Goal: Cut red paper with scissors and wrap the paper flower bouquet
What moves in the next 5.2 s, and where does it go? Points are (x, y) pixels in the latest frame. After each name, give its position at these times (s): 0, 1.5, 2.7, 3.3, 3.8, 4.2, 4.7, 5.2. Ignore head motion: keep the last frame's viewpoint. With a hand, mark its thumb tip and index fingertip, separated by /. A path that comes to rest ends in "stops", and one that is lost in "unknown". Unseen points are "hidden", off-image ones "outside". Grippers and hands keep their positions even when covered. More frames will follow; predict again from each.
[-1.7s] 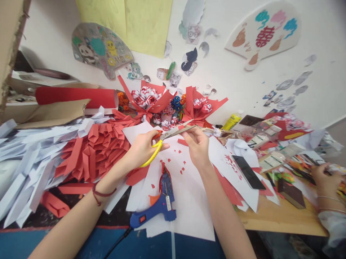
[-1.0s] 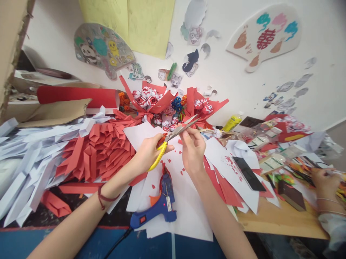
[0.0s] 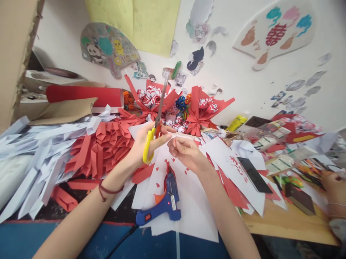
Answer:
yellow and red handled scissors: (157, 122) (166, 136) (166, 136) (167, 136) (167, 137) (171, 136) (173, 137) (173, 135)
small red paper piece: (172, 140) (185, 130) (184, 131) (185, 131) (186, 130) (187, 129) (187, 130) (185, 132)
left hand: (174, 133)/(166, 136) (169, 145)/(161, 141) (170, 147)/(162, 142) (171, 145)/(161, 143) (171, 146)/(161, 144) (177, 145)/(166, 145) (180, 145)/(167, 147) (181, 142)/(168, 146)
right hand: (176, 142)/(175, 149) (188, 135)/(189, 134) (187, 137)/(188, 135) (187, 136)/(187, 134) (187, 135)/(188, 130) (190, 134)/(191, 133) (190, 133)/(191, 132) (187, 134)/(188, 136)

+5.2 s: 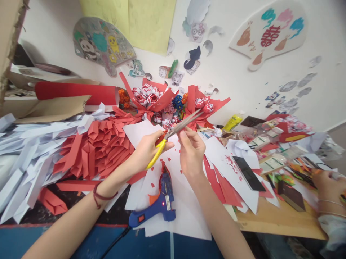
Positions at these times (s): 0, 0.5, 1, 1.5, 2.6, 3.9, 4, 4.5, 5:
yellow and red handled scissors: (168, 135) (155, 124) (160, 127) (167, 136) (167, 136) (168, 138) (169, 138) (170, 138) (160, 127)
small red paper piece: (180, 131) (168, 134) (175, 131) (187, 128) (186, 127) (186, 128) (186, 128) (186, 130) (179, 131)
left hand: (175, 142)/(163, 146) (171, 136)/(162, 136) (168, 139)/(159, 133) (171, 146)/(164, 143) (173, 144)/(161, 143) (175, 146)/(163, 147) (175, 147)/(163, 147) (175, 147)/(163, 148) (169, 133)/(163, 141)
right hand: (182, 133)/(182, 135) (170, 138)/(172, 139) (177, 135)/(178, 134) (188, 132)/(190, 131) (186, 132)/(188, 132) (189, 130)/(190, 128) (190, 130)/(190, 127) (188, 131)/(189, 128) (181, 133)/(182, 132)

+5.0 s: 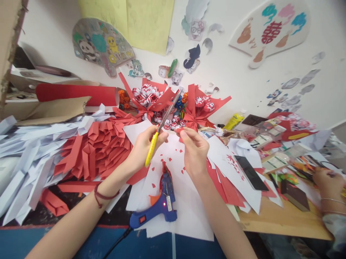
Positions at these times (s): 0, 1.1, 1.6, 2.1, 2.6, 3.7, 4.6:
yellow and red handled scissors: (160, 127) (155, 125) (159, 130) (161, 135) (162, 136) (164, 136) (169, 138)
small red paper piece: (179, 131) (168, 137) (176, 130) (182, 129) (179, 130) (181, 128) (182, 132)
left hand: (169, 132)/(164, 141) (169, 138)/(162, 137) (165, 141)/(154, 133) (164, 145)/(154, 140) (165, 146)/(155, 141) (169, 144)/(159, 144) (174, 146)/(164, 149)
right hand: (182, 133)/(182, 132) (172, 138)/(171, 137) (180, 134)/(181, 132) (182, 135)/(184, 131) (180, 137)/(182, 133) (181, 134)/(181, 131) (183, 133)/(185, 133)

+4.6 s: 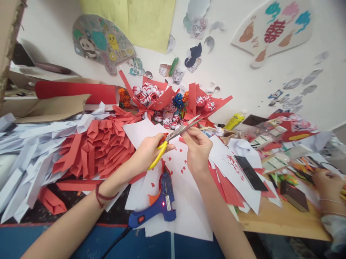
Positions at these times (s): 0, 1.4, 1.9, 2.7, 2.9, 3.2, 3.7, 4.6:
yellow and red handled scissors: (169, 137) (157, 124) (162, 132) (157, 126) (151, 122) (149, 120) (145, 119) (141, 117)
small red paper piece: (182, 131) (174, 135) (167, 140) (170, 139) (180, 144) (190, 152) (187, 160) hidden
left hand: (174, 146)/(163, 149) (160, 132)/(155, 131) (168, 139)/(163, 138) (165, 135)/(160, 135) (160, 131)/(155, 132) (157, 130)/(153, 130) (154, 127)/(150, 129) (152, 126)/(148, 128)
right hand: (183, 132)/(186, 132) (176, 135)/(174, 137) (169, 140)/(168, 142) (172, 140)/(171, 141) (180, 144)/(180, 146) (193, 152)/(192, 153) (191, 159)/(188, 159) (184, 157)/(177, 153)

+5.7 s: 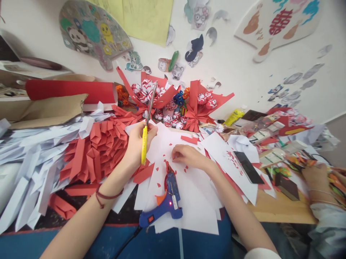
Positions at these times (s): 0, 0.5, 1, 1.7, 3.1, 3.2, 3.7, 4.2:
yellow and red handled scissors: (147, 121) (162, 133) (158, 128) (164, 136) (167, 139) (167, 139) (172, 140) (176, 140)
small red paper piece: (174, 159) (174, 146) (169, 145) (194, 132) (189, 134) (189, 134) (193, 132) (193, 133)
left hand: (157, 129)/(155, 134) (174, 143)/(170, 139) (173, 140)/(165, 135) (167, 145)/(158, 140) (171, 149)/(162, 143) (171, 149)/(162, 143) (177, 149)/(166, 148) (181, 149)/(174, 150)
right hand: (174, 160)/(174, 159) (174, 144)/(175, 143) (170, 145)/(170, 142) (191, 137)/(192, 133) (190, 139)/(191, 136) (190, 139)/(191, 136) (192, 136)/(193, 134) (192, 134)/(194, 134)

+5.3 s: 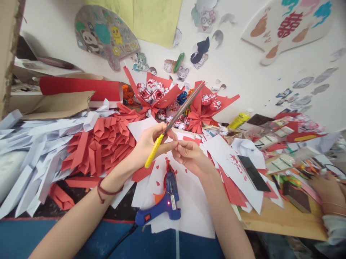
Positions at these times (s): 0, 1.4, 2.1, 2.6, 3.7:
yellow and red handled scissors: (167, 129) (165, 125) (170, 139) stops
small red paper piece: (177, 145) (187, 135) (194, 135) stops
left hand: (180, 145)/(171, 140) (172, 133)/(166, 135) (176, 148)/(165, 143) stops
right hand: (178, 147)/(176, 153) (187, 137)/(187, 136) (195, 140)/(198, 138) stops

